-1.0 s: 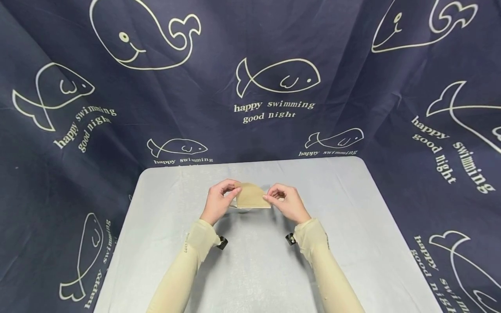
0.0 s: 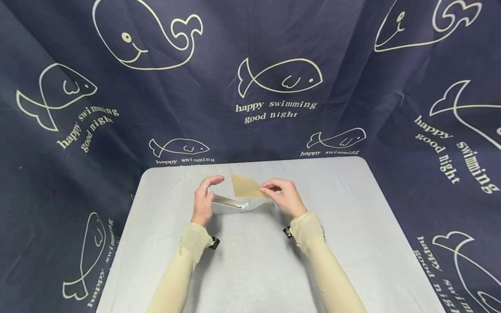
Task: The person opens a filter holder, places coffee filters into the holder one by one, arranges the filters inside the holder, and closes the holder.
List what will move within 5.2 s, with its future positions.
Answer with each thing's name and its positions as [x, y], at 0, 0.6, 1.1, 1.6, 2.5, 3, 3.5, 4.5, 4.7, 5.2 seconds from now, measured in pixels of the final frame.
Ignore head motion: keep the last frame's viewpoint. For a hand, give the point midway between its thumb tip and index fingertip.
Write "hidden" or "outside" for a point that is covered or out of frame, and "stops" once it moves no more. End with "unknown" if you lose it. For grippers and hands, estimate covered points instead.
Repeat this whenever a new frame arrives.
white filter holder with translucent lid: [233, 205] [230, 204] [226, 204] [226, 204] [224, 204] [224, 203] [225, 202] [227, 191] stops
brown paper coffee filter: [247, 188] [230, 191] [225, 197] [225, 199] [224, 200] [223, 200] [224, 200] hidden hidden hidden
left hand: [222, 187] [219, 201] [219, 200] [220, 200] [220, 200] [220, 200] [219, 203] [271, 217] [279, 222] [278, 224]
right hand: [266, 190] [247, 190] [241, 197] [243, 202] [240, 206] [240, 206] [241, 204] [299, 179] [303, 192] [304, 200]

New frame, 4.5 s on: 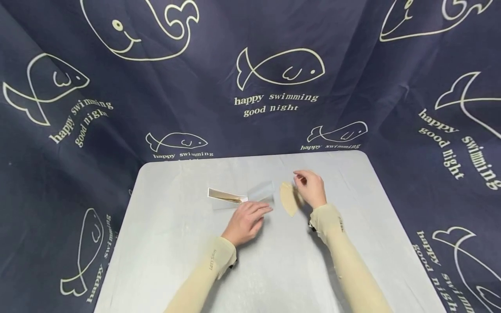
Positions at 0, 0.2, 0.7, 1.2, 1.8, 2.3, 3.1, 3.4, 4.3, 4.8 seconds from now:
brown paper coffee filter: [290, 198] [290, 198] [290, 198] [290, 196] [288, 181] [260, 193] [258, 192] [257, 197] stops
left hand: [271, 213] [278, 218] [277, 220] [269, 219] [257, 193] [259, 194] [257, 195] [255, 191] stops
right hand: [300, 174] [303, 187] [304, 195] [303, 194] [304, 182] [277, 191] [272, 195] [273, 197] [269, 200] [268, 198]

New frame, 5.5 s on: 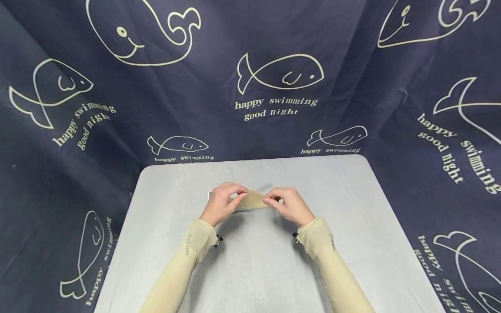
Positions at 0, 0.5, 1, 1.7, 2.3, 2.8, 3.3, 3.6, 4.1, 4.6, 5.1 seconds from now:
white filter holder with translucent lid: [210, 196] [210, 196] [210, 196] [210, 196] [210, 196] [210, 196] [210, 196] [210, 196] [210, 196] [232, 205] [230, 203]
brown paper coffee filter: [252, 201] [251, 198] [253, 200] [254, 198] [257, 201] [255, 199] [257, 199] [257, 200] [254, 199] [248, 190] [231, 189]
left hand: [252, 194] [248, 191] [251, 190] [251, 191] [254, 190] [250, 192] [251, 191] [252, 193] [251, 193] [221, 191] [219, 200]
right hand: [268, 202] [272, 198] [269, 198] [270, 197] [268, 200] [270, 197] [273, 199] [273, 198] [264, 194] [258, 188] [241, 187]

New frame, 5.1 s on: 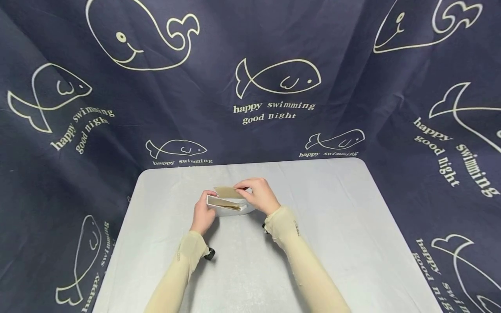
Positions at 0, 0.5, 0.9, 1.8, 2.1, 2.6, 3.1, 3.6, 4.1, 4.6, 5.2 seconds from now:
brown paper coffee filter: [229, 192] [223, 195] [218, 199] [218, 201] [218, 201] [219, 201] hidden hidden hidden hidden hidden
left hand: [218, 204] [219, 200] [218, 200] [218, 202] [217, 202] [218, 201] [219, 201] [219, 203] [225, 207] [233, 208] [233, 209]
right hand: [239, 190] [233, 191] [229, 197] [230, 204] [230, 203] [232, 204] [240, 194] [263, 196] [269, 200] [269, 199] [265, 199]

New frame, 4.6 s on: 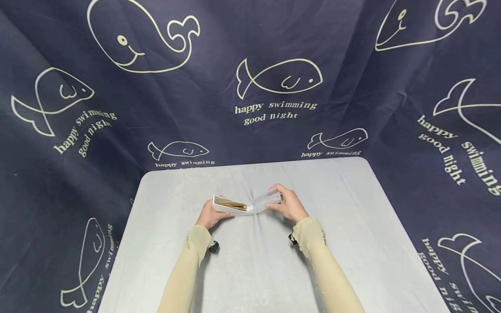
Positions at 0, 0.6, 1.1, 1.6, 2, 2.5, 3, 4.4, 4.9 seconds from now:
white filter holder with translucent lid: [235, 208] [234, 208] [233, 207] [230, 204] [227, 202] [227, 203] [231, 206] [253, 201] [253, 202]
left hand: [235, 209] [235, 210] [235, 209] [234, 207] [234, 207] [234, 208] [233, 210] [251, 205] [251, 205]
right hand: [272, 200] [268, 199] [249, 201] [235, 200] [231, 201] [235, 203] [247, 208] [268, 203] [268, 202]

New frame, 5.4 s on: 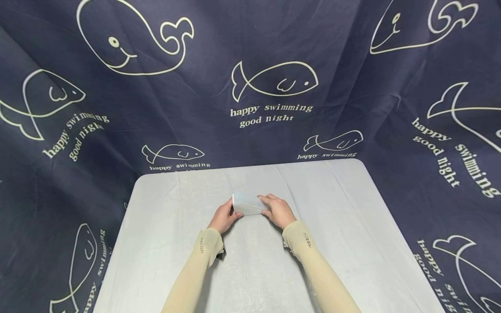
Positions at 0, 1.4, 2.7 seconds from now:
left hand: [247, 208] [247, 207] [228, 200]

